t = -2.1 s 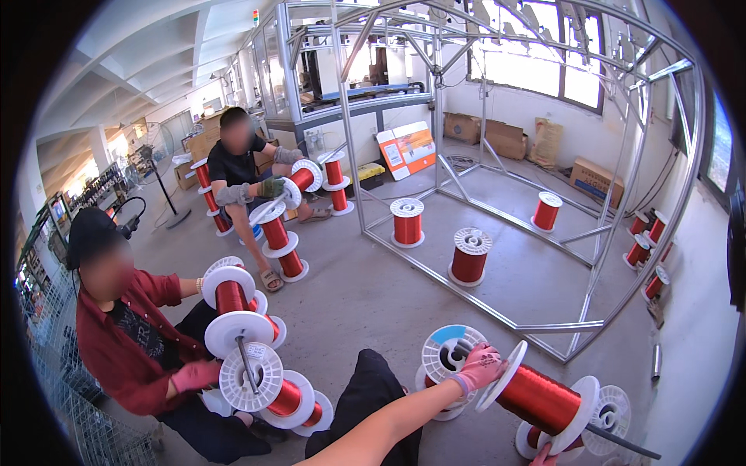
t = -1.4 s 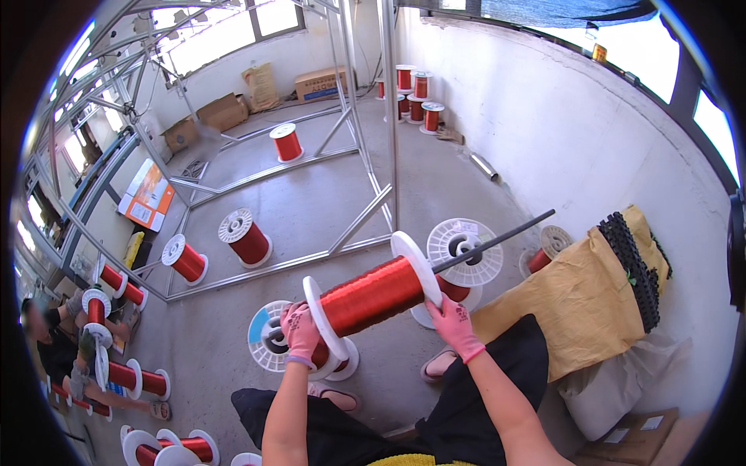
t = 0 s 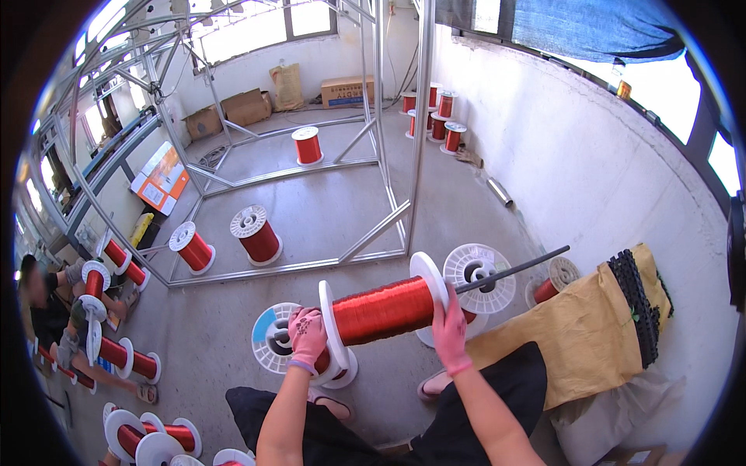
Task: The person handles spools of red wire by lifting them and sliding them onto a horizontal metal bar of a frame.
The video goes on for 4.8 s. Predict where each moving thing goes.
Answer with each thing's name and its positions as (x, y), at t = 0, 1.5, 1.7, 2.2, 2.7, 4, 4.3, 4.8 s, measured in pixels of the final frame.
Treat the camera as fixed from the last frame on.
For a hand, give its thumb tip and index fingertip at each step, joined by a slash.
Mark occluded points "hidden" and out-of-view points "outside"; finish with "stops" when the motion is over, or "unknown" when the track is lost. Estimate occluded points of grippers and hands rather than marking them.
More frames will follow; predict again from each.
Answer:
white spool of red wire: (382, 311) (382, 311) (382, 316) (380, 311) (381, 310) (414, 303) (389, 308) (393, 308)
left hand: (323, 320)/(321, 319) (324, 316)/(323, 317) (322, 316)/(320, 317) (321, 322)/(319, 321) (321, 318)/(320, 320) (354, 297)/(352, 307) (330, 306)/(329, 315) (334, 304)/(331, 314)
right hand: (437, 308)/(446, 290) (437, 319)/(445, 305) (447, 340)/(453, 326) (451, 307)/(459, 287) (449, 292)/(457, 273) (450, 362)/(462, 345) (440, 299)/(450, 280) (449, 314)/(460, 298)

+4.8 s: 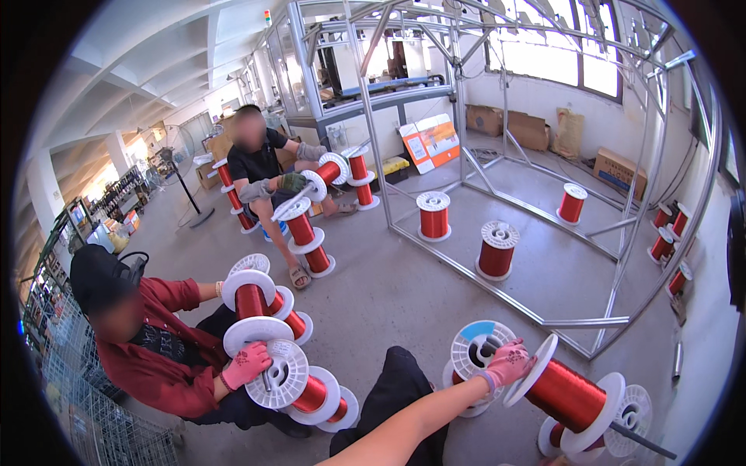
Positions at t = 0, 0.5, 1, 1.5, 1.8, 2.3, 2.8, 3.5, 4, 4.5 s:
left hand: (534, 357)/(522, 362) (534, 356)/(522, 360) (535, 359)/(521, 365) (518, 360)/(512, 363) (520, 359)/(515, 359) (513, 362)/(510, 360) (510, 360)/(508, 359) (526, 360)/(517, 362) (531, 368)/(519, 371) (538, 360)/(524, 364)
right hand: (590, 432)/(604, 427) (565, 452)/(581, 446) (576, 454)/(593, 450) (597, 428)/(609, 420) (563, 461)/(580, 454) (581, 450)/(594, 442) (609, 412)/(623, 403) (571, 452)/(585, 446) outside (574, 443)/(593, 435)

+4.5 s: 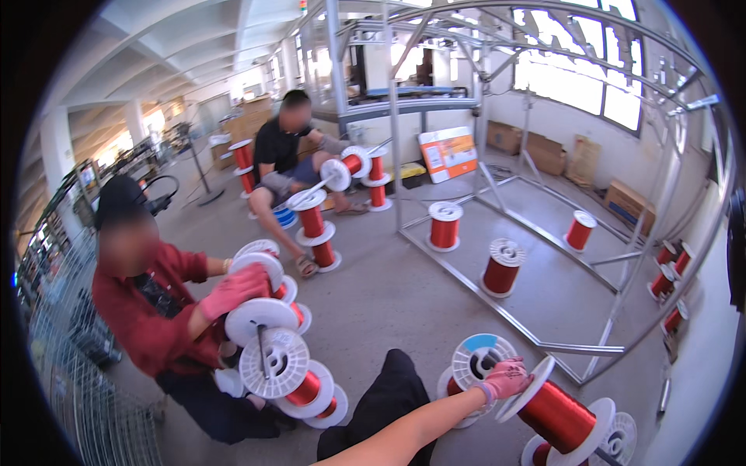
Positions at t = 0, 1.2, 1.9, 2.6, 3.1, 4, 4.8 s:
left hand: (531, 377)/(517, 380) (535, 375)/(520, 380) (535, 380)/(523, 383) (509, 378)/(506, 376) (507, 376)/(506, 373) (515, 376)/(509, 375) (513, 374)/(504, 374)
right hand: (559, 461)/(577, 456) (584, 422)/(607, 417) (573, 454)/(591, 448) (580, 448)/(593, 438) (549, 464)/(561, 457) (548, 461)/(562, 457) (590, 435)/(609, 429)

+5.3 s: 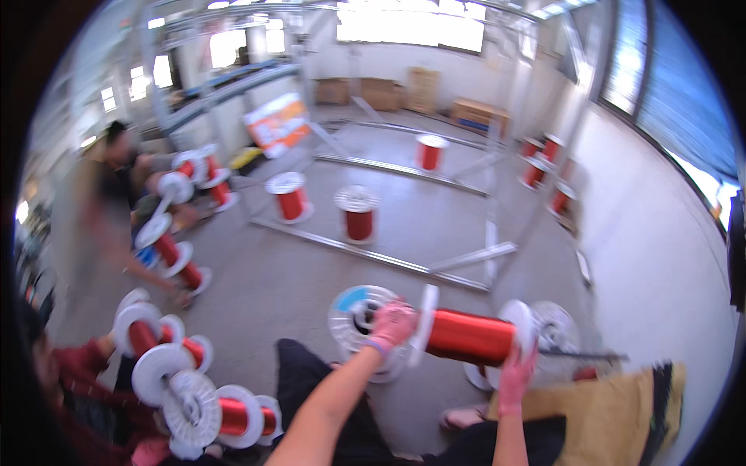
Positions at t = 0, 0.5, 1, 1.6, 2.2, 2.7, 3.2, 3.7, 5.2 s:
white spool of red wire: (471, 338) (475, 334) (482, 334) (469, 334) (475, 338) (474, 336) (476, 336) (475, 336) (456, 335)
left hand: (415, 314)/(404, 319) (428, 309)/(418, 320) (433, 309)/(422, 317) (425, 309)/(415, 317) (428, 309)/(419, 319) (431, 309)/(420, 316) (431, 308)/(422, 317) (432, 308)/(421, 315) (404, 317)/(402, 314)
right hand: (518, 351)/(534, 341) (515, 356)/(531, 345) (513, 376)/(527, 362) (512, 379)/(527, 367) unknown

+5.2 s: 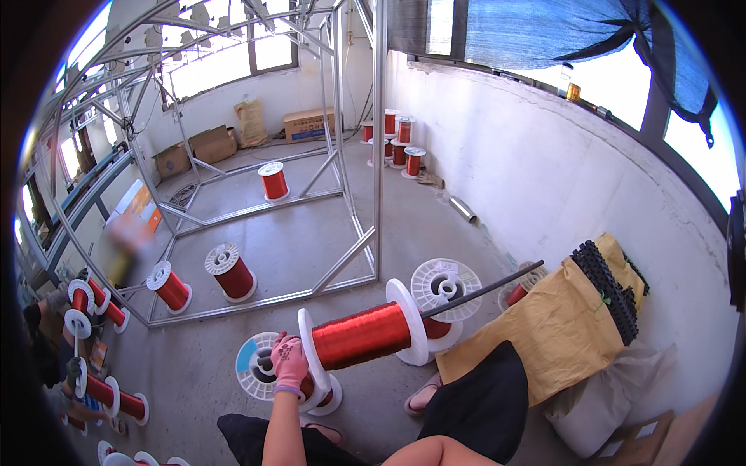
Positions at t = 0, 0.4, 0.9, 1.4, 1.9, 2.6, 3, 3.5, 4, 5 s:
white spool of red wire: (360, 336) (364, 336) (379, 334) (354, 342) (360, 336) (378, 325) (383, 323) (372, 331) (374, 329) (361, 335)
left hand: (304, 345)/(302, 344) (308, 345)/(306, 345) (312, 346)/(314, 349) (320, 326)/(318, 338) (318, 327)/(317, 339) (320, 329)/(319, 341) (320, 330)/(317, 342) (313, 327)/(311, 340) (314, 332)/(312, 344) (308, 347)/(305, 346)

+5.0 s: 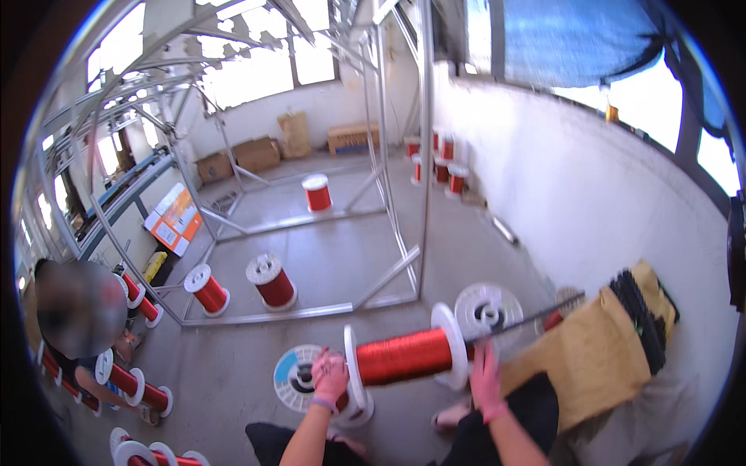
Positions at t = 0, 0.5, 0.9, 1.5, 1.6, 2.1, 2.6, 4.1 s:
right hand: (476, 360)/(484, 342) (465, 335)/(478, 316) (468, 355)/(480, 336) (451, 355)/(463, 335) (464, 391)/(472, 376) (467, 392)/(477, 378) (472, 379)/(481, 364) (488, 338)/(488, 333)

